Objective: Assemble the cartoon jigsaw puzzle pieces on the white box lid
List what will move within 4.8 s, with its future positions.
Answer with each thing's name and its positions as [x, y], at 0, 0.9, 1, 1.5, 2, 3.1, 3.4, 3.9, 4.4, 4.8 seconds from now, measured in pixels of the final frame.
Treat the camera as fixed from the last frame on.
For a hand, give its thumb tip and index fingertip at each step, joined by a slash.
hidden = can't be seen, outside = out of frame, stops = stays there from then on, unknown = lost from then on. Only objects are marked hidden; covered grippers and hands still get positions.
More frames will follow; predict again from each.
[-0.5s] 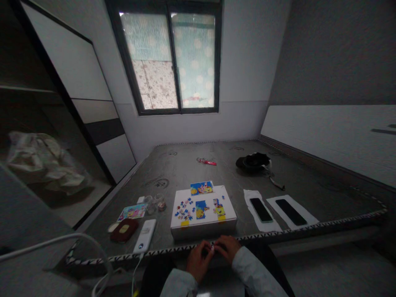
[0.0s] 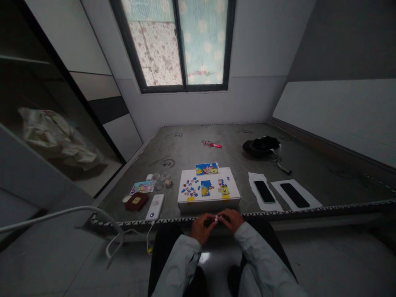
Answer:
right hand: [219, 218]/[217, 217] [217, 223]/[217, 223] [217, 222]/[217, 223] [216, 220]/[215, 222] [217, 219]/[217, 227] [218, 221]/[215, 221] [218, 221]/[216, 222] [218, 221]/[216, 223] [218, 221]/[217, 222] [220, 215]/[218, 219]

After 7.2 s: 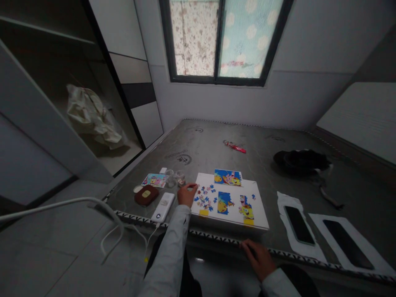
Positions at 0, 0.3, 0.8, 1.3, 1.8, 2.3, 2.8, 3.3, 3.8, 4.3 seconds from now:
small pink jigsaw puzzle piece: hidden hidden hidden hidden hidden hidden [214, 188] [241, 228] [242, 231] [245, 230]
left hand: [197, 186]/[197, 185] [202, 184]/[201, 184] [209, 189]/[207, 190] [209, 190]/[207, 191] [209, 191]/[209, 191] [209, 191]/[208, 190] [212, 191]/[214, 190] [236, 227]/[242, 227] [240, 230]/[242, 228] [246, 240]/[245, 230]
right hand: [244, 245]/[241, 249] [242, 245]/[239, 248] [238, 245]/[235, 248] [236, 243]/[234, 247] [236, 243]/[233, 246] [237, 243]/[235, 247] [238, 242]/[236, 247] [243, 236]/[240, 236] [244, 234]/[242, 236] [248, 230]/[245, 232]

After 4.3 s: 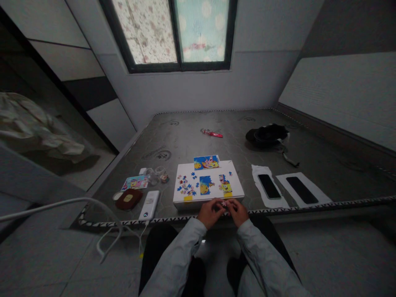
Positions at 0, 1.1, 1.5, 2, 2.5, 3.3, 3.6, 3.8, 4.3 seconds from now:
small pink jigsaw puzzle piece: [224, 203] [224, 201] [216, 185] stops
left hand: [225, 210]/[224, 202] [223, 204]/[222, 200] [219, 187]/[217, 184] [220, 184]/[218, 182] [216, 185]/[219, 182] [212, 188]/[219, 182] [212, 188]/[219, 182] [216, 189]/[222, 184] [205, 189]/[209, 183]
right hand: [226, 202]/[225, 204] [228, 200]/[226, 203] [229, 198]/[228, 197] [224, 197]/[223, 188] stops

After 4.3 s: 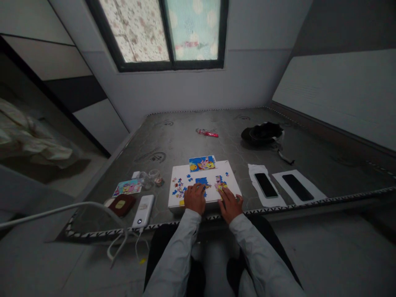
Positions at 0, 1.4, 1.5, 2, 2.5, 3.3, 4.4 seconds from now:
left hand: [201, 192]/[205, 185] [201, 197]/[203, 189] [195, 195]/[197, 187] [188, 193]/[185, 193] stops

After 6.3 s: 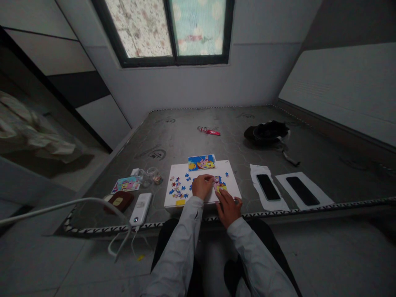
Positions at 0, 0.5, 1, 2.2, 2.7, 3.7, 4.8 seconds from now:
small pink jigsaw puzzle piece: [214, 179] [213, 187] [213, 186] [214, 186] [216, 188] [212, 189] [212, 187]
left hand: [213, 178]/[213, 178] [212, 187]/[213, 187] [213, 189]/[212, 187] [217, 191]/[219, 188] [217, 188]/[220, 186] [209, 188]/[209, 191] [211, 185]/[210, 186]
right hand: [219, 202]/[215, 192] [218, 202]/[216, 192] [219, 202]/[216, 193] [222, 197]/[222, 198] [223, 196]/[223, 198] [220, 200]/[219, 195] [217, 203]/[215, 191]

